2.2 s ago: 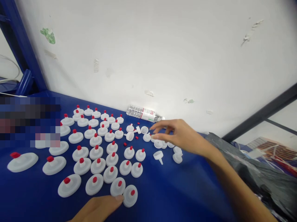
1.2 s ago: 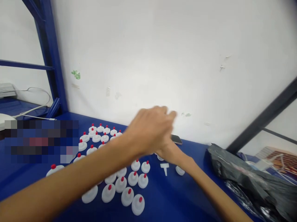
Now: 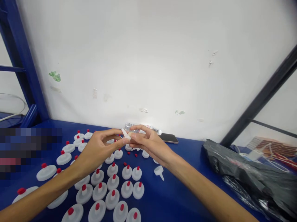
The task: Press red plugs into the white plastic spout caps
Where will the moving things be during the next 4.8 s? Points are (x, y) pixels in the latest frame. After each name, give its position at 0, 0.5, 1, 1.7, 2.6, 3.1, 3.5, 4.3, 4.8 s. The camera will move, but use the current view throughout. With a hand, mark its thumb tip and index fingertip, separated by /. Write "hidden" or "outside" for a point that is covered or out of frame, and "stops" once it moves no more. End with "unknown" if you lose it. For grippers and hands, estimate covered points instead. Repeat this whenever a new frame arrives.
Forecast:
white spout cap: (127, 136) (120, 132) (121, 135) (125, 142) (135, 158) stops
white spout cap: (146, 154) (146, 154) (146, 154) (146, 154) (146, 154) (146, 154) (146, 154) (142, 146) (130, 141)
left hand: (131, 140)/(129, 138) (125, 135)/(122, 127) (126, 138)/(124, 129) (129, 145)/(131, 136) (119, 136)/(123, 135) (118, 138)/(123, 138) (118, 138)/(123, 138) (136, 153)/(136, 138) (133, 145)/(129, 139)
right hand: (130, 133)/(130, 129) (137, 153)/(136, 154) (138, 152)/(134, 151) (129, 134)/(127, 135) (134, 157)/(136, 157) (135, 160)/(136, 157) (148, 148)/(149, 149) (140, 136)/(142, 140) (148, 137)/(149, 141)

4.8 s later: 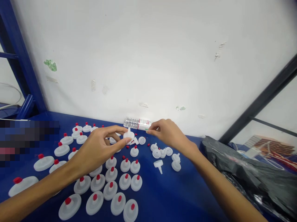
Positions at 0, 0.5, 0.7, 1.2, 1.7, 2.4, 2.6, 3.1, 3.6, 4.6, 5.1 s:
white spout cap: (129, 135) (127, 139) (127, 141) (126, 140) (127, 139) (123, 133) (124, 135) (143, 142) (142, 151) stops
white spout cap: (154, 147) (154, 147) (154, 147) (154, 147) (154, 147) (154, 147) (154, 147) (154, 147) (154, 148) (153, 149) (135, 145)
small red plug: (148, 146) (145, 140) (144, 138) (140, 132) (135, 136) (139, 135) (140, 134) (142, 134) (143, 138) (144, 146) (144, 146)
left hand: (132, 139)/(128, 133) (131, 142)/(125, 136) (132, 144)/(126, 139) (132, 142)/(127, 135) (133, 142)/(130, 134) (128, 137)/(125, 130) (126, 138)/(125, 130) (109, 118)/(122, 124) (109, 121)/(119, 129) (124, 138)/(125, 143) (137, 152)/(139, 137)
right hand: (147, 132)/(148, 136) (151, 146)/(148, 147) (152, 143)/(147, 143) (142, 138)/(136, 134) (137, 137)/(134, 135) (128, 130)/(129, 127) (127, 131)/(129, 127) (141, 138)/(142, 139) (142, 153)/(140, 148) (158, 146)/(158, 149) (136, 143)/(135, 148)

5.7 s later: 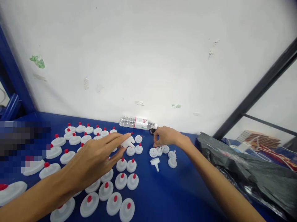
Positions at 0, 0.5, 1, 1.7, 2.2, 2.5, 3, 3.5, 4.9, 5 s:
white spout cap: (126, 142) (125, 139) (124, 139) (124, 142) (124, 140) (123, 138) (140, 128) (146, 137) (147, 141) (147, 141)
white spout cap: (166, 149) (166, 149) (166, 149) (166, 149) (166, 149) (166, 149) (166, 149) (166, 149) (168, 148) (166, 142)
small red plug: hidden hidden hidden (135, 122) (127, 134) (127, 128) (139, 120) hidden (148, 137) (148, 137)
left hand: (123, 147)/(131, 135) (123, 143)/(127, 132) (123, 144)/(126, 132) (127, 146)/(126, 137) (127, 145)/(126, 137) (128, 142)/(125, 135) (122, 136)/(125, 132) (120, 138)/(126, 135) (118, 139)/(124, 138) (119, 139)/(124, 138)
right hand: (157, 146)/(157, 145) (161, 143)/(156, 144) (162, 145)/(155, 145) (134, 126)/(132, 123) (125, 131)/(123, 132) (123, 133)/(123, 128) (138, 125)/(138, 124) (145, 135)/(146, 135) (165, 148)/(161, 143) (163, 141)/(160, 138)

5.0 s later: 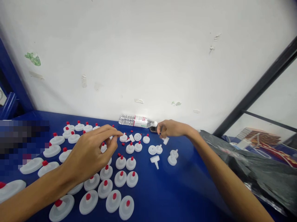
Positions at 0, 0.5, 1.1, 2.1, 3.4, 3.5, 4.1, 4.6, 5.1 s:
white spout cap: (165, 140) (146, 135) (110, 125) (114, 129) (119, 135) (118, 135) (130, 123) (154, 136) (154, 138)
small red plug: (119, 154) (119, 154) (119, 154) (124, 133) (122, 128) (121, 128) (136, 116) (148, 128) (156, 135)
left hand: (117, 137)/(123, 136) (125, 143)/(127, 136) (118, 129)/(114, 122) (120, 135)/(118, 125) (125, 140)/(125, 128) (125, 139)/(125, 129) (123, 137)/(121, 114) (118, 133)/(121, 118) (119, 134)/(123, 121)
right hand: (163, 139)/(160, 136) (123, 134)/(123, 134) (121, 147)/(120, 149) (128, 136)/(122, 135) (123, 129)/(121, 127) (122, 129)/(121, 127) (133, 118)/(133, 116) (153, 135)/(155, 134) (154, 139)/(154, 138)

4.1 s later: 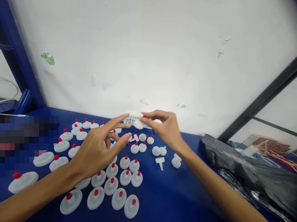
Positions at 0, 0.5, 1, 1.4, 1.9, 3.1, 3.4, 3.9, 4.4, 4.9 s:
white spout cap: (139, 123) (159, 137) (159, 139) stops
white spout cap: (163, 150) (163, 150) (163, 150) (163, 150) (165, 147) (127, 135) (127, 135) stops
small red plug: (144, 117) (155, 129) (161, 136) (161, 135) (161, 135) hidden hidden hidden hidden hidden
left hand: (131, 136)/(129, 114) (126, 132)/(129, 118) (127, 133)/(131, 120) (125, 133)/(130, 120) (124, 136)/(132, 126) (129, 140)/(130, 125) (128, 141)/(130, 127) stops
right hand: (141, 118)/(141, 117) (158, 136)/(160, 135) (159, 140)/(159, 139) (167, 139)/(166, 136) (167, 145)/(168, 147) (142, 136)/(141, 137) (144, 130)/(143, 136) (144, 128)/(144, 136) (144, 129)/(145, 138) (152, 136)/(149, 138)

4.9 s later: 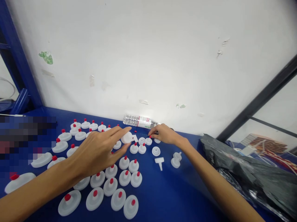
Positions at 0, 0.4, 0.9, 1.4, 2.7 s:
small red plug: hidden hidden (139, 127) (129, 135) hidden
left hand: (128, 142)/(130, 128) (127, 141)/(130, 127) (121, 137)/(128, 126) (122, 138)/(127, 132) (128, 139)/(129, 139)
right hand: (152, 136)/(148, 138) (154, 135)/(149, 136) (140, 131)/(137, 126) (127, 136)/(128, 136) (126, 136)/(126, 134)

